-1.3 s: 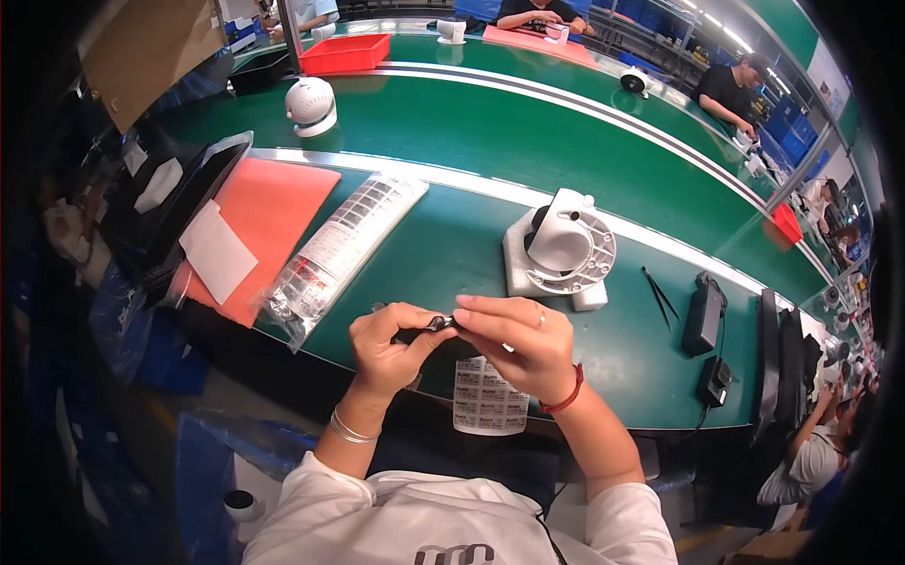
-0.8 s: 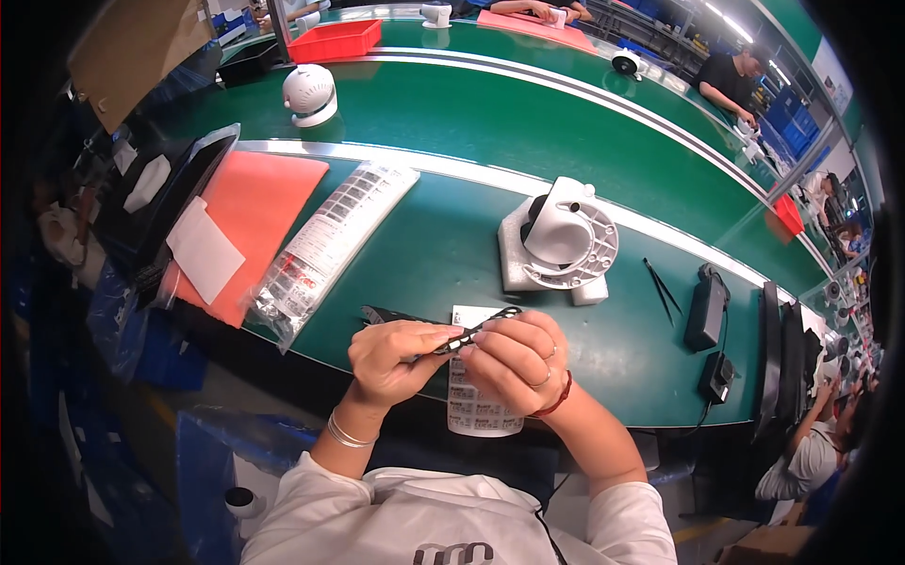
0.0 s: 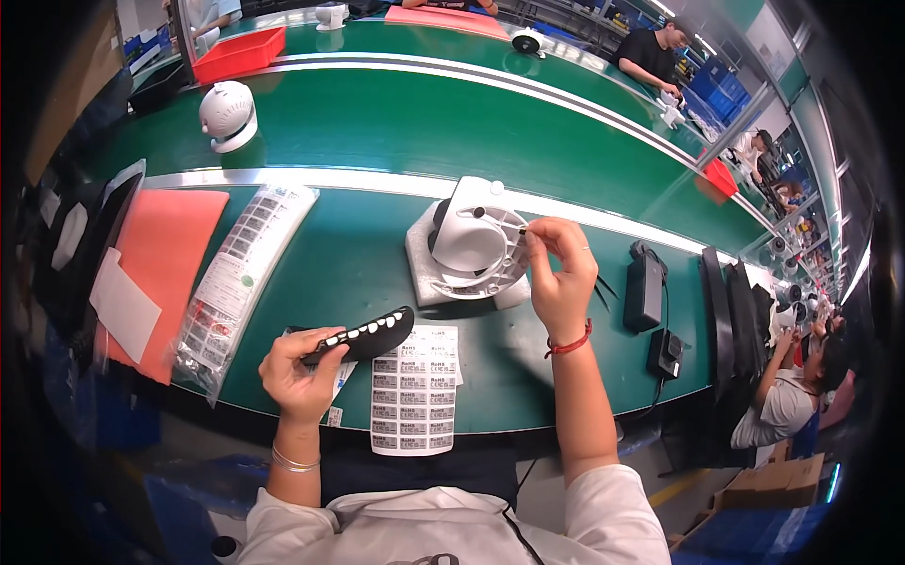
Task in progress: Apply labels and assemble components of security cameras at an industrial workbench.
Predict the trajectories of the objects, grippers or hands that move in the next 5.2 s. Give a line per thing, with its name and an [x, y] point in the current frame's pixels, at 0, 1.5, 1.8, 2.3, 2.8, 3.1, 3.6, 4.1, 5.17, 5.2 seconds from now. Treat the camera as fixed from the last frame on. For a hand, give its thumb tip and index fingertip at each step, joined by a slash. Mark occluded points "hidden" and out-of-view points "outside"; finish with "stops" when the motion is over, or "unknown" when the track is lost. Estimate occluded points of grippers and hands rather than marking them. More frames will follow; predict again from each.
black adhesive pad sheet: [365, 336] [354, 354] [366, 358] [363, 350] [364, 351] [364, 348] [368, 344] [351, 350] [350, 364] [349, 365]
white security camera: [228, 114] [228, 114] [228, 114] [228, 114] [228, 114] [228, 114] [228, 114] [327, 111] [340, 240] [340, 240]
left hand: [341, 343]/[314, 341] [366, 371]/[367, 373] [366, 376]/[367, 379] [341, 368]/[333, 369] [338, 368]/[328, 368] [340, 366]/[327, 365] [346, 355]/[330, 353] [366, 374]/[346, 363] [350, 378]/[332, 376] [349, 378]/[329, 379]
right hand: [532, 237]/[533, 231] [395, 377]/[393, 366] [418, 352]/[417, 348] [531, 268]/[536, 270] [530, 249]/[535, 238] [526, 247]/[520, 231] [526, 245]/[511, 232] [362, 141]/[372, 66] [337, 276]/[339, 155] [345, 280]/[350, 176]

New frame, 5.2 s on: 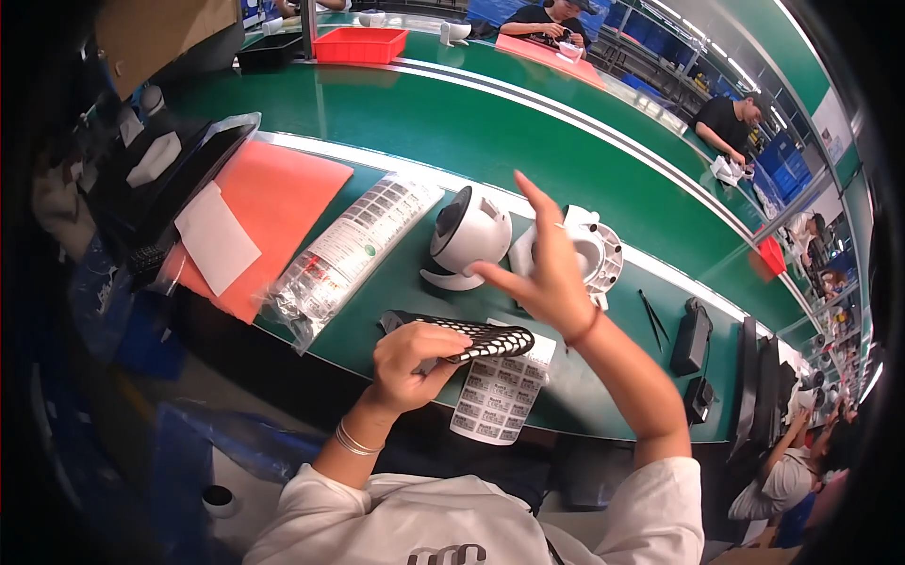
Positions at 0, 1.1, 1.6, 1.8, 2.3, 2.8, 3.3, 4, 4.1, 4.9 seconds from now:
black adhesive pad sheet: [474, 339] [481, 335] [478, 327] [481, 327] [483, 329] [483, 330] [486, 334] [454, 328] [460, 329] [481, 342]
left hand: [466, 352]/[456, 346] [481, 338]/[443, 338] [464, 324]/[432, 324] [466, 324]/[434, 324] [466, 326]/[435, 324] [469, 326]/[437, 323] [477, 330]/[447, 326] [479, 342]/[444, 325] [471, 335]/[446, 323] [456, 300]/[444, 315]
right hand: [483, 269]/[519, 186] [510, 349]/[523, 345] [604, 285]/[608, 280] [602, 282]/[605, 276] [611, 273]/[628, 252] [600, 268]/[593, 258] [546, 314]/[566, 293] [479, 341]/[483, 328] [474, 336]/[483, 324] [567, 292]/[569, 290]

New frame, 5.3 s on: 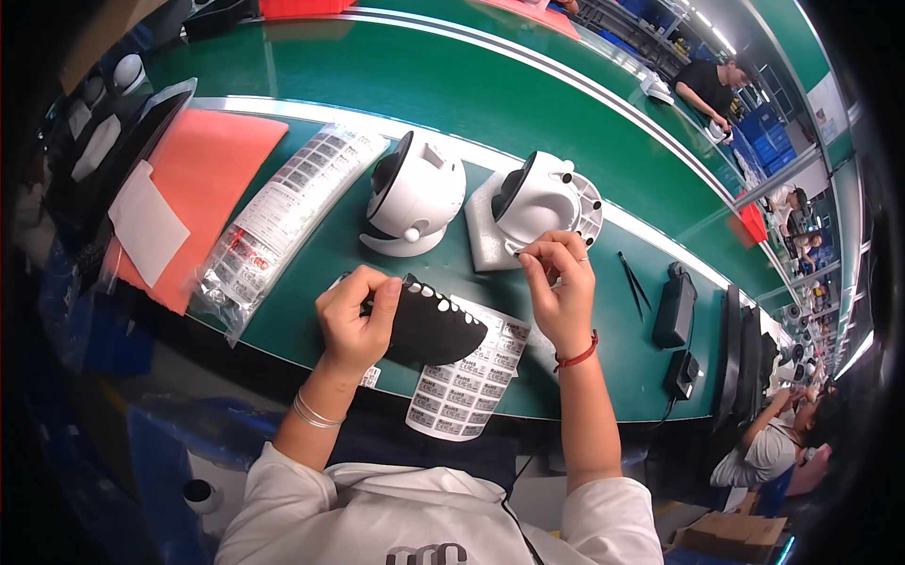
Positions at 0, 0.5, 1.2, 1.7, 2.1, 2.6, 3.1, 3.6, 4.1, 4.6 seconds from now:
black adhesive pad sheet: [428, 323] [429, 325] [427, 331] [427, 335] [424, 344] [437, 321] [421, 317] [423, 320] stops
white security camera: [414, 192] [414, 192] [414, 192] [419, 155] [444, 123] [417, 183] stops
left hand: [396, 275]/[384, 294] [398, 276]/[387, 295] [405, 281]/[393, 296] [420, 289]/[404, 301] [427, 295]/[410, 306] [396, 281]/[397, 286] [377, 275]/[380, 280] [371, 277]/[374, 280] [367, 280]/[372, 289] [373, 280]/[376, 290]
right hand: [526, 258]/[528, 255] [524, 260]/[526, 252] [514, 249]/[520, 246] [418, 170]/[444, 103] [507, 93]/[447, 92] [407, 218]/[425, 128] [454, 318]/[460, 299] [559, 271]/[565, 266] [551, 264]/[556, 257] [542, 276]/[539, 256]

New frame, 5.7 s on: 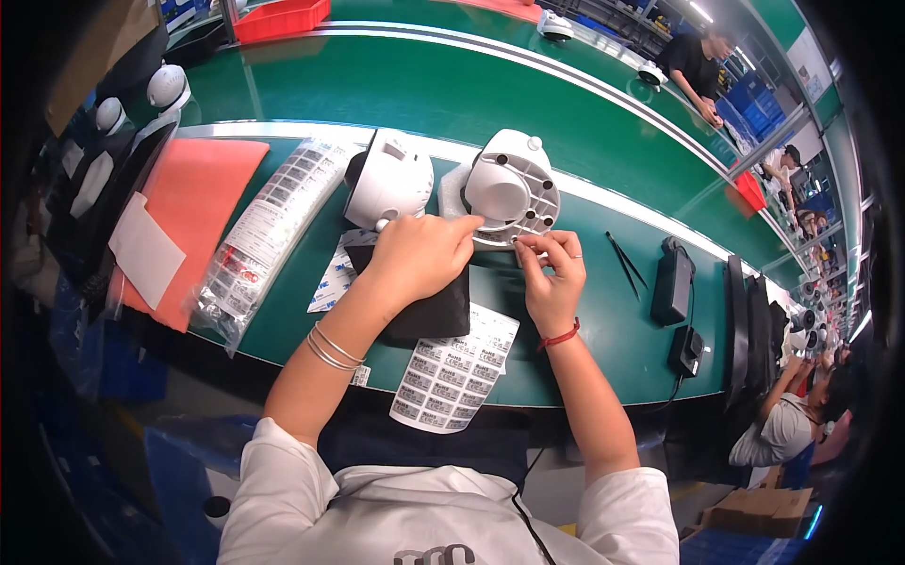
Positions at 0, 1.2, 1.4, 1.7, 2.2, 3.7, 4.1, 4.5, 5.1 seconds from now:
black adhesive pad sheet: [424, 304] [427, 303] [430, 304] [430, 300] [431, 300] [322, 298] [349, 312] [334, 285] [332, 274]
white security camera: [511, 186] [507, 184] [509, 184] [509, 185] [506, 185] [513, 202] [597, 118] [602, 127] [612, 131]
white security camera: [389, 181] [389, 181] [389, 181] [389, 181] [389, 181] [389, 181] [389, 181] [389, 181] [438, 142]
left hand: [465, 235]/[475, 223] [468, 232]/[466, 222] [470, 236]/[464, 222] [471, 235]/[464, 222] [472, 236]/[464, 224] [343, 221]/[337, 228] [377, 268]/[370, 256] [338, 320]/[302, 259] [326, 291]/[296, 254]
right hand: [520, 246]/[523, 239] [510, 241]/[516, 232] [511, 238]/[516, 224] [507, 241]/[511, 233] [507, 241]/[511, 232] [490, 164]/[507, 160] [576, 110]/[610, 82] [543, 118]/[587, 83] [453, 140]/[487, 78]

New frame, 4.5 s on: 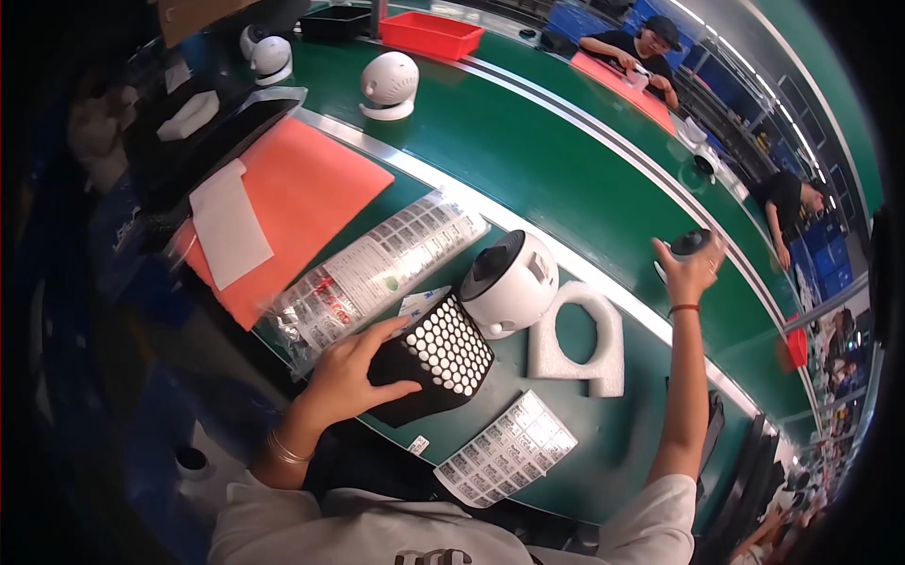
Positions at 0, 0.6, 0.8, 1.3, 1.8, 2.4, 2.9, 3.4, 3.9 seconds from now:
black adhesive pad sheet: [428, 362] [427, 341] [420, 334] [413, 341] stops
white security camera: [687, 254] [756, 350] stops
white security camera: [508, 282] [571, 266] [620, 317] [615, 339] [629, 363] stops
printed label sheet: [505, 449] [505, 449] [505, 449] [504, 444] [505, 451] [536, 423] [533, 478] [529, 503] [518, 513]
black tweezers: [669, 401] [669, 401] [669, 401] [669, 401] [658, 376] [664, 390] [648, 491] [587, 489] [645, 475]
left hand: [416, 388]/[400, 320] [411, 355]/[394, 310] [407, 349]/[396, 299] [524, 422]/[514, 367] [515, 429]/[515, 408] [561, 390]/[559, 370] [537, 451]/[549, 430] [533, 498]/[541, 468] [526, 476]/[536, 464]
right hand: [648, 247]/[697, 226] [581, 266]/[625, 207] [657, 278]/[633, 253] [644, 275]/[627, 274] [652, 388]/[667, 389] [661, 410]/[669, 408] [652, 472]/[645, 461] [560, 496]/[564, 484] [668, 467]/[636, 464]

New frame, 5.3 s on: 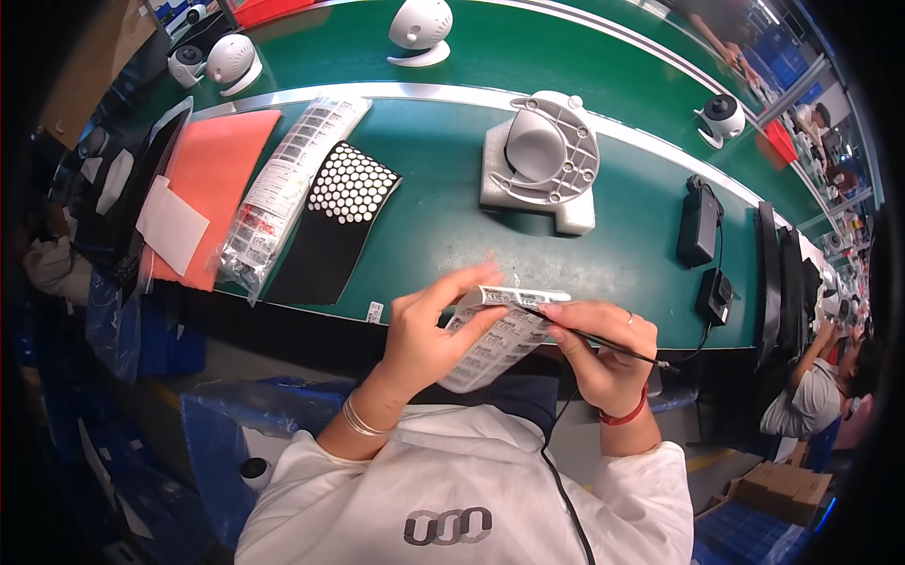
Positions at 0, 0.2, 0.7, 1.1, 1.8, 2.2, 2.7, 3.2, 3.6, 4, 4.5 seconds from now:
printed label sheet: [498, 336] [496, 311] [484, 321] [485, 316] [488, 319] [491, 322] [491, 320] [491, 321] [492, 321] [490, 321] [484, 324]
black tweezers: [594, 338] [594, 321] [582, 291] [571, 272] [577, 268] [568, 259] [558, 260] [556, 256] [569, 229] [574, 227] [670, 155]
small RoHS label: hidden hidden hidden [501, 257] [517, 197] [525, 180] [520, 176] [517, 180] stops
left hand: [494, 307]/[491, 267] [487, 304]/[493, 289] [470, 301]/[467, 287] [484, 301]/[481, 287] [479, 307]/[481, 288] [475, 316]/[480, 296] [474, 320]/[476, 299] [474, 321]/[477, 300] [473, 317]/[476, 299] [474, 312]/[475, 294] [474, 305]/[472, 290]
right hand: [547, 330]/[549, 316] [552, 319]/[554, 304] [546, 290]/[544, 271] [531, 290]/[529, 268] [560, 264]/[547, 238] [560, 242]/[547, 216] [549, 239]/[542, 221] [550, 241]/[542, 219] [550, 225]/[551, 207] [549, 230]/[556, 213] [689, 131]/[662, 123]

